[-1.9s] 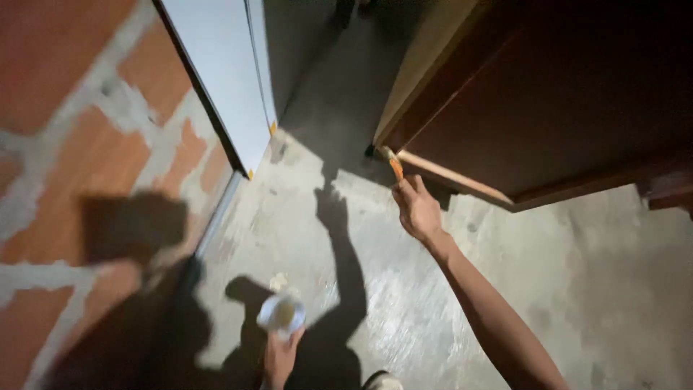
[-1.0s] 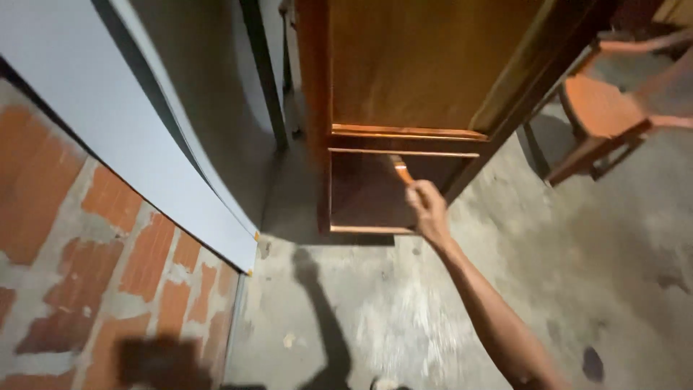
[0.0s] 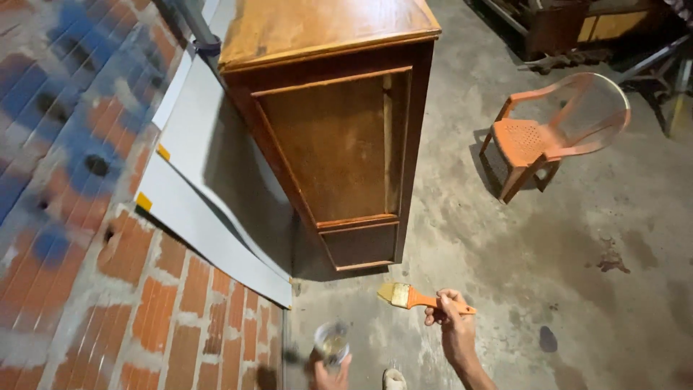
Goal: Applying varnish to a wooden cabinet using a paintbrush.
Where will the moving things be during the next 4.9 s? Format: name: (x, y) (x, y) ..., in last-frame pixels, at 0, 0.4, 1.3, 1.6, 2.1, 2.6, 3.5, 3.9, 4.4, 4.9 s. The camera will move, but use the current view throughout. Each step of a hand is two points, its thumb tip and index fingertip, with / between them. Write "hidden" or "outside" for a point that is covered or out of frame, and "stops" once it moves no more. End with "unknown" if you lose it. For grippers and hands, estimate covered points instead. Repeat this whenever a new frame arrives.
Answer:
orange-handled paintbrush: (420, 299) (416, 361) (548, 275) (561, 223) (525, 164) (523, 132) (466, 102) (451, 58) (447, 52) (445, 40)
small plastic varnish cup: (331, 344) (379, 348) (527, 290) (513, 262) (484, 204) (485, 179) (447, 118) (430, 87) (443, 85) (443, 80)
left hand: (349, 355)/(331, 362) (387, 359)/(364, 336) (539, 306)/(516, 277) (526, 280)/(495, 257) (500, 214)/(472, 203) (491, 181)/(472, 176) (458, 120)/(437, 117) (436, 91)/(419, 85) (449, 83)/(433, 84) (450, 77)/(436, 82)
right hand: (443, 296)/(438, 298) (426, 372)/(421, 358) (548, 278)/(546, 284) (561, 222)/(560, 229) (534, 149)/(530, 161) (530, 118)/(528, 130) (473, 89)/(469, 94) (461, 47)/(456, 48) (445, 40)/(446, 46) (446, 30)/(445, 35)

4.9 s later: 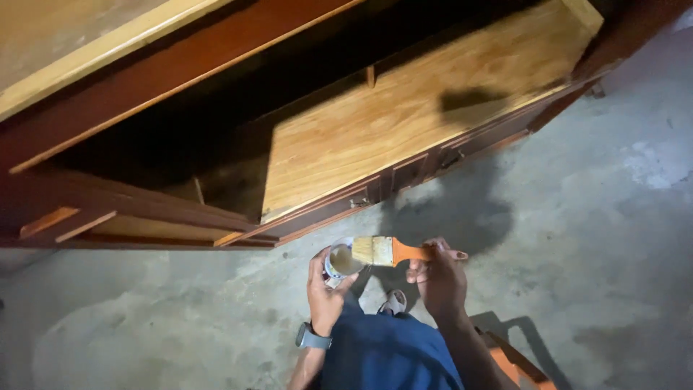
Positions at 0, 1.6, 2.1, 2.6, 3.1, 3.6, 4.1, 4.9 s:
orange-handled paintbrush: (404, 251) (308, 208) (291, 217) (294, 222) (405, 165) (401, 181) (424, 172) (470, 264)
small plastic varnish cup: (342, 262) outside outside (209, 387) (259, 345) (308, 330) (311, 324) (377, 261)
left hand: (355, 274)/(331, 251) outside outside/(199, 388) (232, 385)/(206, 373) (283, 347)/(255, 339) (335, 329)/(303, 319) (340, 324)/(307, 318) (385, 278)/(366, 250)
right hand: (438, 248)/(422, 249) (318, 218)/(312, 211) (299, 225)/(298, 220) (302, 228)/(298, 219) (406, 172)/(408, 168) (410, 183)/(406, 181) (421, 182)/(427, 175) (496, 281)/(488, 274)

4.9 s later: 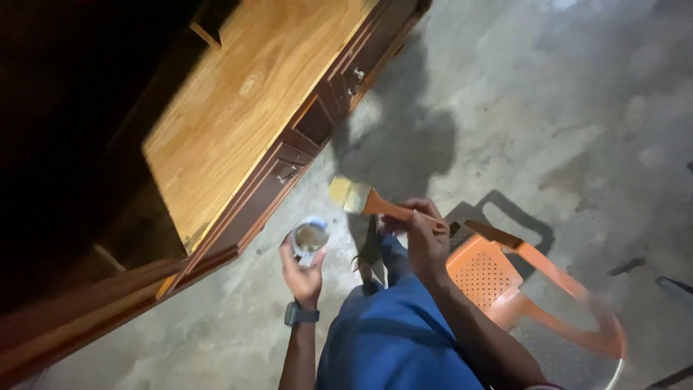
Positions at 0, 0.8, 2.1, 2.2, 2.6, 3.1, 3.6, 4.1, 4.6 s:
orange-handled paintbrush: (381, 206) (315, 354) (466, 73) (464, 54) (459, 25) outside outside outside outside
small plastic varnish cup: (309, 238) (295, 297) (388, 124) (387, 104) (366, 91) (380, 54) (398, 45) (404, 34) (410, 28)
left hand: (325, 250)/(293, 234) (286, 303)/(275, 277) (406, 137)/(374, 111) (401, 123)/(372, 98) (387, 109)/(352, 90) (404, 59)/(368, 56) (428, 43)/(387, 46) (437, 33)/(393, 38) (444, 23)/(398, 31)
right hand: (410, 211)/(402, 206) (311, 376)/(303, 371) (488, 43)/(490, 62) (479, 36)/(486, 51) (483, 4)/(484, 19) outside outside outside outside

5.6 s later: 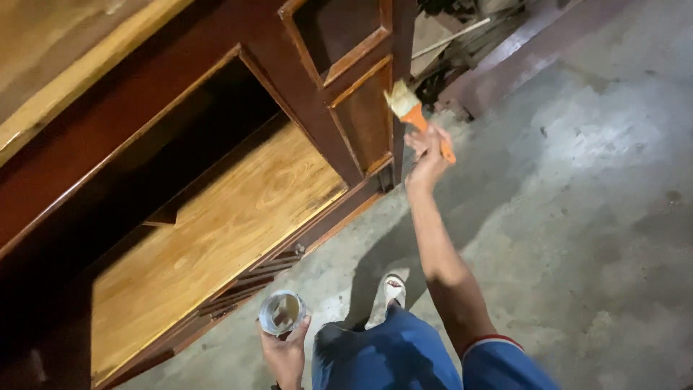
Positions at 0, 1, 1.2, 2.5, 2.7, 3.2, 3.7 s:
orange-handled paintbrush: (418, 120) (405, 162) (407, 158) (374, 165) (361, 186) (360, 178) (373, 185)
small plastic varnish cup: (281, 314) (286, 328) (288, 324) (288, 328) (285, 331) (284, 332) (280, 336)
left hand: (309, 317)/(273, 308) (314, 331)/(278, 319) (314, 325)/(278, 315) (311, 328)/(277, 319) (310, 332)/(275, 323) stops
right hand: (432, 128)/(431, 124) (413, 164)/(412, 164) (414, 159)/(409, 161) (376, 182)/(382, 174) (362, 200)/(362, 192) (357, 195)/(357, 190) (378, 192)/(378, 187)

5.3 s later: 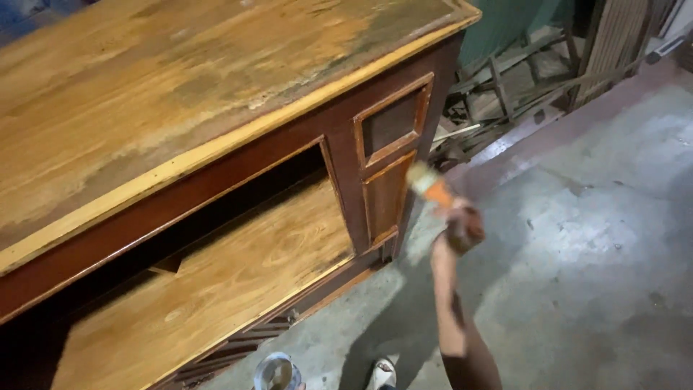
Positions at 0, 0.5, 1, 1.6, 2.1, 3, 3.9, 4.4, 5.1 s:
orange-handled paintbrush: (440, 195) (444, 152) (446, 168) (389, 149) (400, 174) (428, 171) (377, 177) (135, 310) outside
small plastic varnish cup: hidden hidden (282, 357) (282, 366) (287, 363) (281, 368) (276, 372) outside outside
right hand: (456, 213)/(456, 214) (462, 165)/(464, 159) (472, 183)/(464, 182) (409, 171)/(410, 158) (414, 187)/(411, 178) (435, 189)/(434, 187) (379, 215)/(369, 223) (149, 326)/(146, 324) outside

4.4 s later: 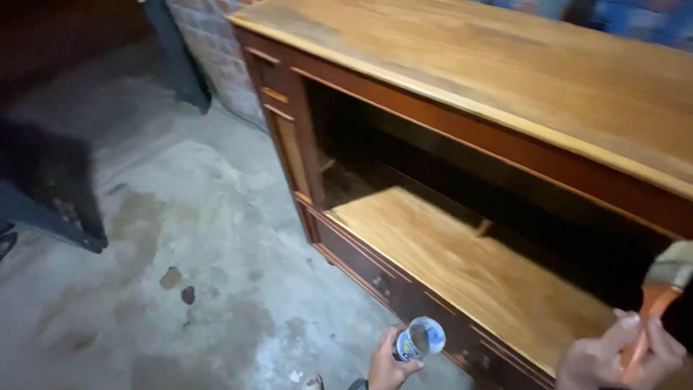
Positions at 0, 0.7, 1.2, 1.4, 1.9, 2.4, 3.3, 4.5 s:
orange-handled paintbrush: (654, 304) (300, 122) (342, 153) (344, 201) (343, 178) (340, 180) (263, 181) (336, 231)
small plastic varnish cup: (418, 340) (266, 277) (229, 248) (229, 238) (234, 220) (243, 217) (274, 201) (317, 236)
left hand: (422, 363)/(408, 331) (278, 286)/(262, 275) (244, 257)/(230, 245) (244, 249)/(231, 237) (248, 232)/(239, 220) (257, 230)/(249, 219) (267, 209)/(272, 186) (316, 248)/(312, 222)
right hand: (633, 318)/(646, 319) (296, 136)/(300, 135) (353, 158)/(351, 156) (351, 198)/(350, 199) (351, 181)/(351, 184) (346, 180)/(345, 180) (257, 193)/(256, 187) (332, 235)/(331, 229)

